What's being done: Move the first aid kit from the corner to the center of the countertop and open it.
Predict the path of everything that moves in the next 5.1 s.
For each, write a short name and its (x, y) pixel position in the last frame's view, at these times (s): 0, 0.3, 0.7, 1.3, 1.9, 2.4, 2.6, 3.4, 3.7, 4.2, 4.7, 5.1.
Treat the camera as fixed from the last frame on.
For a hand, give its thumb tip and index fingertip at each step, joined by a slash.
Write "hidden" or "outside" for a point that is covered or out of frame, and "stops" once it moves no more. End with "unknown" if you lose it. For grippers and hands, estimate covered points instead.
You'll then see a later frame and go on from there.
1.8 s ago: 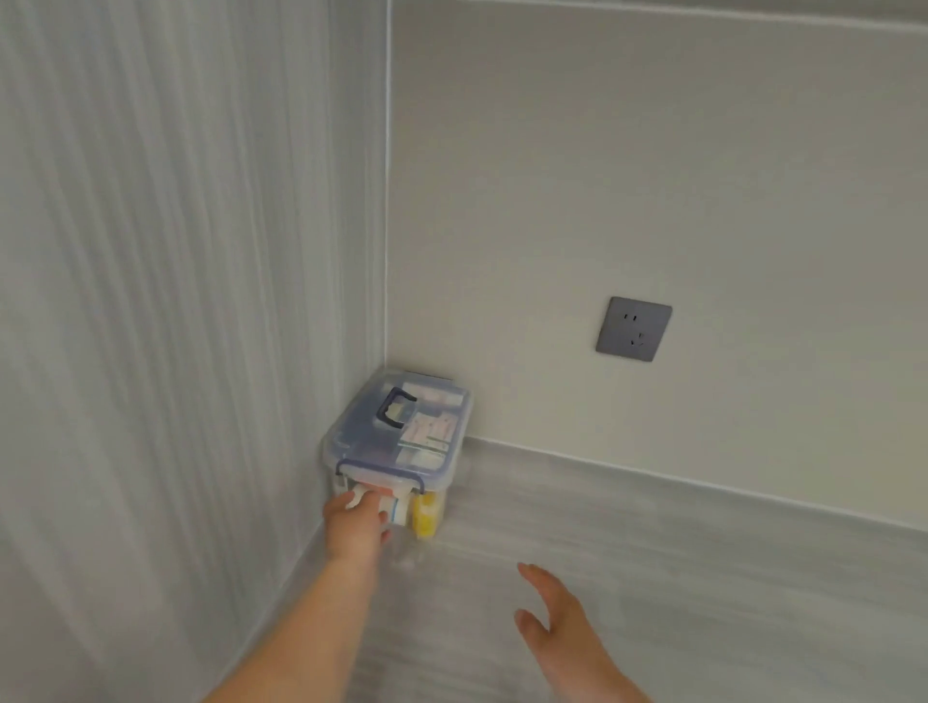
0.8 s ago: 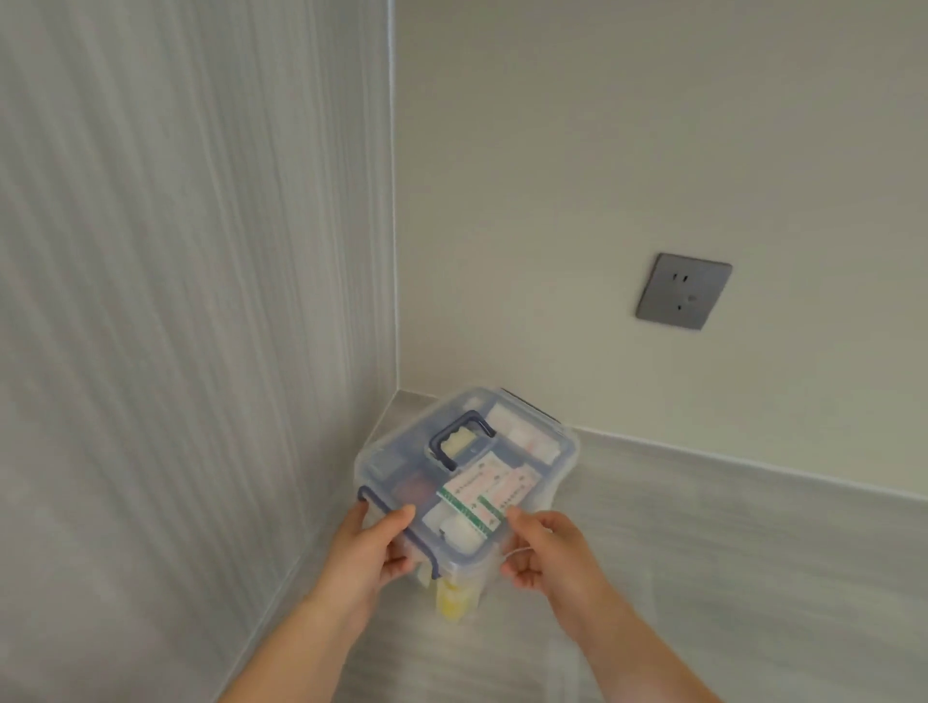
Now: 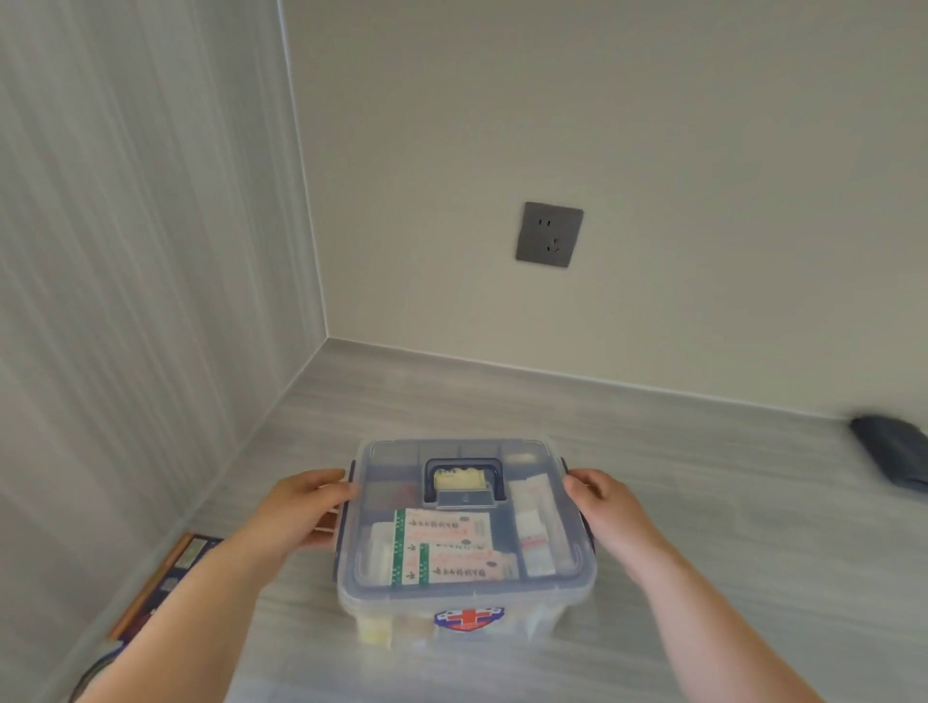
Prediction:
clear plastic first aid box: (464, 558) (465, 556) (467, 557) (462, 550) (461, 547) (463, 550) (463, 549) (459, 520) (461, 487) (451, 450) (458, 473) (471, 547)
clear lid with blue handle: (465, 510) (465, 512) (466, 513) (460, 508) (463, 509) (471, 512) (469, 512) (505, 378) (493, 378) (453, 401) stops
left hand: (357, 486)/(367, 484) (346, 496)/(362, 505) (345, 496)/(357, 511) (347, 494)/(353, 517) (318, 547)/(339, 532) (378, 550)/(331, 488) (361, 551)/(328, 497) (352, 511)/(346, 469) (388, 465)/(369, 417) (379, 472)/(384, 427) (372, 477)/(387, 432) (364, 490)/(377, 443)
right hand: (563, 476)/(557, 475) (582, 487)/(571, 516) (571, 479)/(577, 509) (536, 474)/(532, 432) (459, 518)/(442, 476) (471, 470)/(475, 461) (478, 461)/(472, 455) (521, 338)/(517, 330) (495, 349)/(488, 346) (466, 384)/(458, 382) (489, 374)/(484, 355) (517, 478)/(510, 473)

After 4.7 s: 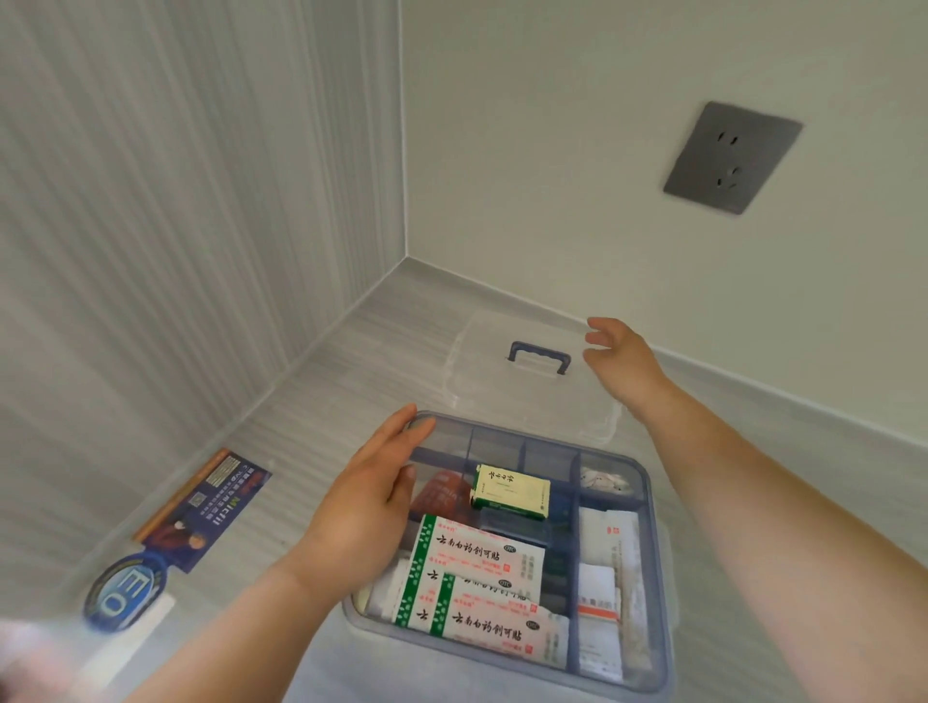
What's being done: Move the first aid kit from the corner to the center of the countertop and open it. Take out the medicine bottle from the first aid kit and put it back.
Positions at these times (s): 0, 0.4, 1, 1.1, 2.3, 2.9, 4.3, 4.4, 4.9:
clear plastic first aid box: (508, 573) outside outside outside (454, 647) (463, 651) outside (502, 699) (532, 647)
blue compartment tray with bandages: (510, 548) (512, 544) (515, 577) (520, 563) (343, 426) (346, 441) stops
orange vitamin C bottle: hidden hidden hidden hidden (423, 563) (423, 563) (480, 503) (576, 454) (703, 511)
left hand: (408, 457)/(437, 406) (395, 472)/(423, 415) (414, 479)/(413, 482) (411, 470)/(413, 479) (255, 424)/(263, 430) (267, 450)/(268, 463) (399, 588)/(389, 492) (408, 555)/(399, 488) (397, 538)/(434, 525)
right hand: (587, 348)/(585, 320) (595, 509)/(587, 498) (593, 508)/(605, 529) (600, 495)/(611, 507) (500, 491)/(487, 431) (500, 492)/(489, 434) (463, 474)/(483, 388) (568, 429)/(601, 359) (691, 511)/(727, 467)

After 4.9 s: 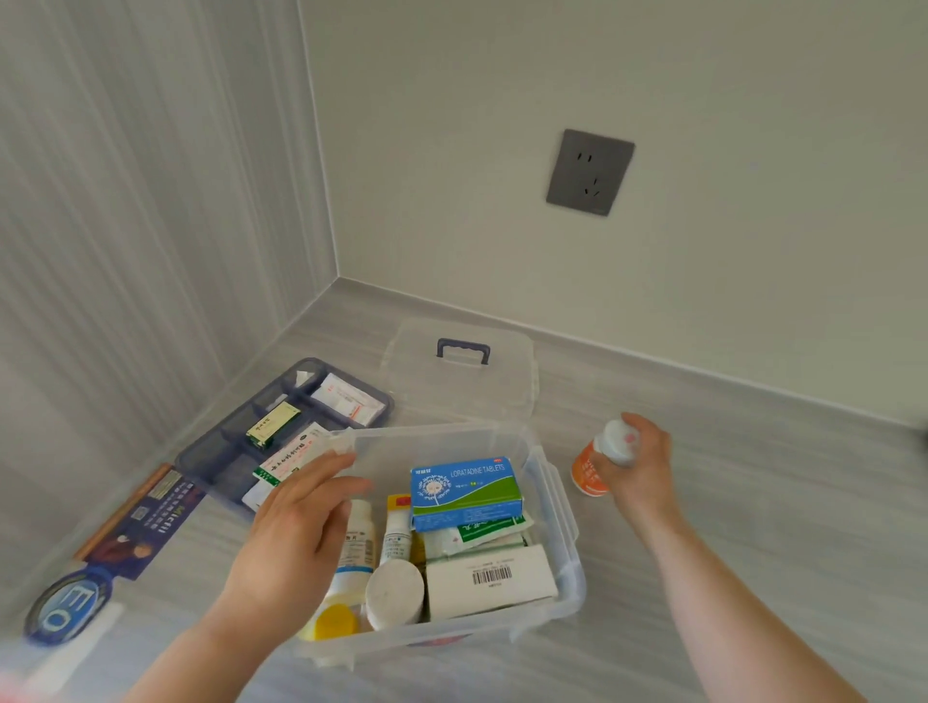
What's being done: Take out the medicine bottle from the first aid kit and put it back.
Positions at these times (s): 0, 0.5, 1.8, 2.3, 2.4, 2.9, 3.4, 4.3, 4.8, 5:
white medicine bottle with blue stripe: (354, 548) (354, 548) (342, 558) (341, 564) (341, 562) (347, 535) (619, 469) (667, 541) (653, 536) (653, 536)
left hand: (334, 498)/(368, 486) (333, 498)/(351, 455) (311, 510)/(322, 466) (310, 514)/(323, 468) (312, 512)/(323, 469) (311, 514)/(325, 469) (363, 506)/(381, 463) (353, 511)/(376, 476) stops
right hand: (593, 457)/(616, 417) (574, 453)/(619, 406) (333, 576)/(334, 490) (316, 534)/(321, 501) (319, 529)/(329, 493) (339, 505)/(332, 471) (632, 448)/(634, 412) (658, 535)/(662, 484) (619, 483)/(662, 421) (590, 449)/(627, 398)

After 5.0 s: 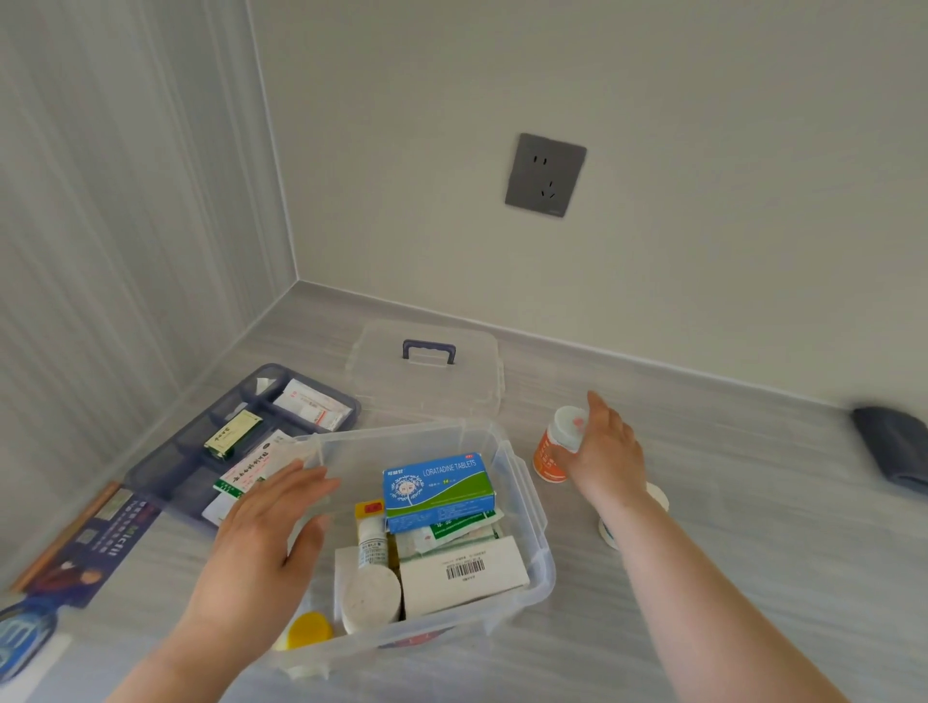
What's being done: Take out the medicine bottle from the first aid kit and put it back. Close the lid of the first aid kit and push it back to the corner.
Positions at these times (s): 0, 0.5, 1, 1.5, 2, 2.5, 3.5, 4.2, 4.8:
clear plastic first aid box: (410, 545) (413, 537) (410, 537) (405, 534) (401, 532) (401, 536) (418, 529) stops
blue compartment tray with bandages: (242, 442) (242, 442) (242, 442) (242, 442) (242, 442) (242, 442) (250, 452) (205, 410) (191, 385)
orange vitamin C bottle: (560, 444) (575, 412) (370, 441) (317, 560) (326, 563) (316, 551) stops
left hand: (316, 517)/(339, 479) (298, 520)/(300, 454) (274, 511)/(275, 453) (269, 508)/(265, 452) (271, 513)/(299, 466) (262, 518)/(298, 477) (179, 478)/(199, 472) (89, 455)/(122, 440) (32, 420)/(72, 410)
right hand: (555, 441)/(588, 390) (567, 410)/(597, 374) (375, 447)/(397, 399) (281, 525)/(305, 483) (295, 504)/(334, 483) (369, 444)/(357, 417) (467, 411)/(455, 403) stops

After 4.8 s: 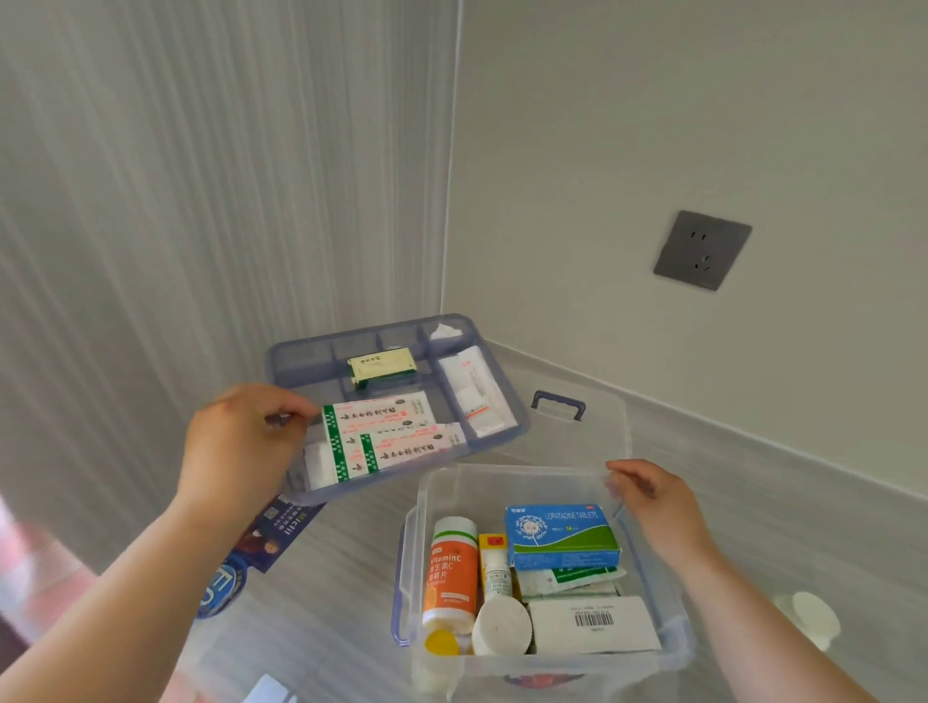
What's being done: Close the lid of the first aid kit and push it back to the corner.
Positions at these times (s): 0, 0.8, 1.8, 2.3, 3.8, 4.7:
clear plastic first aid box: (544, 580) (544, 597) (541, 598) (472, 546) stops
clear lid with blue handle: (563, 417) (563, 417) (563, 417) (563, 417) (475, 491) (471, 501)
blue compartment tray with bandages: (396, 406) (547, 560) (542, 560) (471, 511) stops
left hand: (290, 414)/(313, 411) (436, 556)/(455, 556) (446, 547)/(391, 507) (386, 501)/(360, 469) (338, 484)/(363, 492) (379, 506)/(370, 474)
right hand: (608, 473)/(598, 461) (627, 517)/(616, 470) (618, 527)/(606, 539) (579, 427)/(580, 435) (494, 449)/(474, 438) (474, 473)/(457, 461)

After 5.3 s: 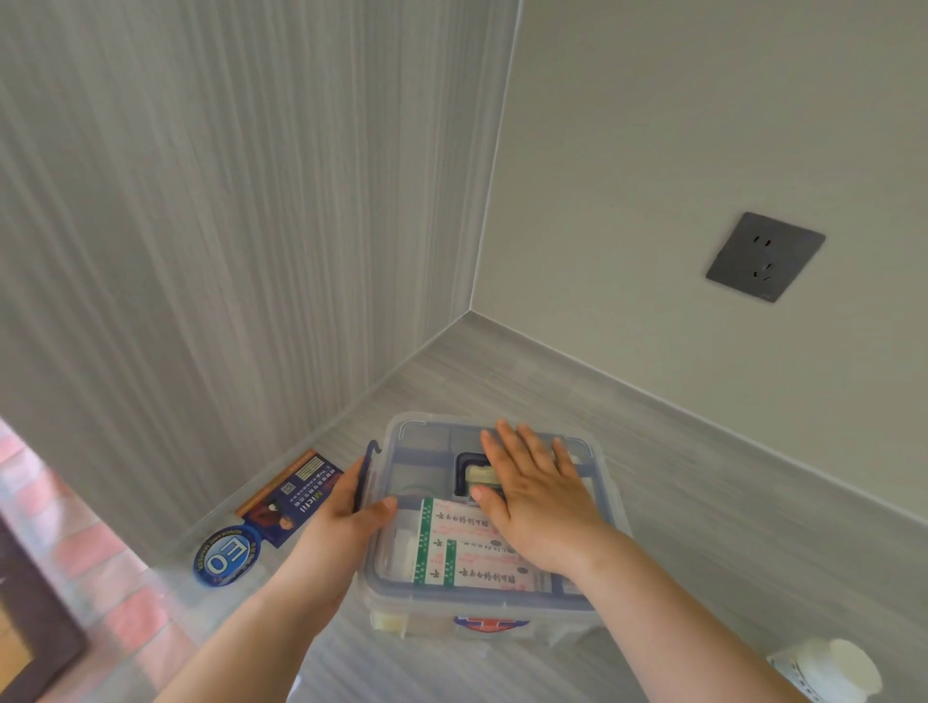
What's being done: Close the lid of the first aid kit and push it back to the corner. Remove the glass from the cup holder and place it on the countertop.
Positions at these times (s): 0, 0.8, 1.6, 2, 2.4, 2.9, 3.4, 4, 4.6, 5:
clear plastic first aid box: (492, 555) (501, 555) (508, 555) (506, 553) (510, 517) (493, 391) (491, 344) (494, 357) hidden hidden
clear lid with blue handle: (493, 506) (502, 511) (507, 512) (504, 511) (507, 477) (494, 366) (495, 318) (506, 328) hidden hidden
blue compartment tray with bandages: (489, 519) (489, 519) (489, 519) (489, 519) (498, 492) (489, 381) (491, 328) (502, 336) hidden hidden
left hand: (394, 500)/(385, 446) (461, 524)/(454, 447) (462, 527)/(458, 444) (451, 516)/(449, 454) (489, 523)/(485, 502) (532, 444)/(512, 431) (533, 378)/(514, 353) (586, 416)/(597, 406) outside outside
right hand: (473, 478)/(482, 421) (603, 485)/(562, 507) (609, 522)/(610, 480) (610, 525)/(630, 471) (591, 506)/(627, 473) (574, 359)/(597, 354) (549, 357)/(555, 348) (779, 594)/(766, 575) outside outside

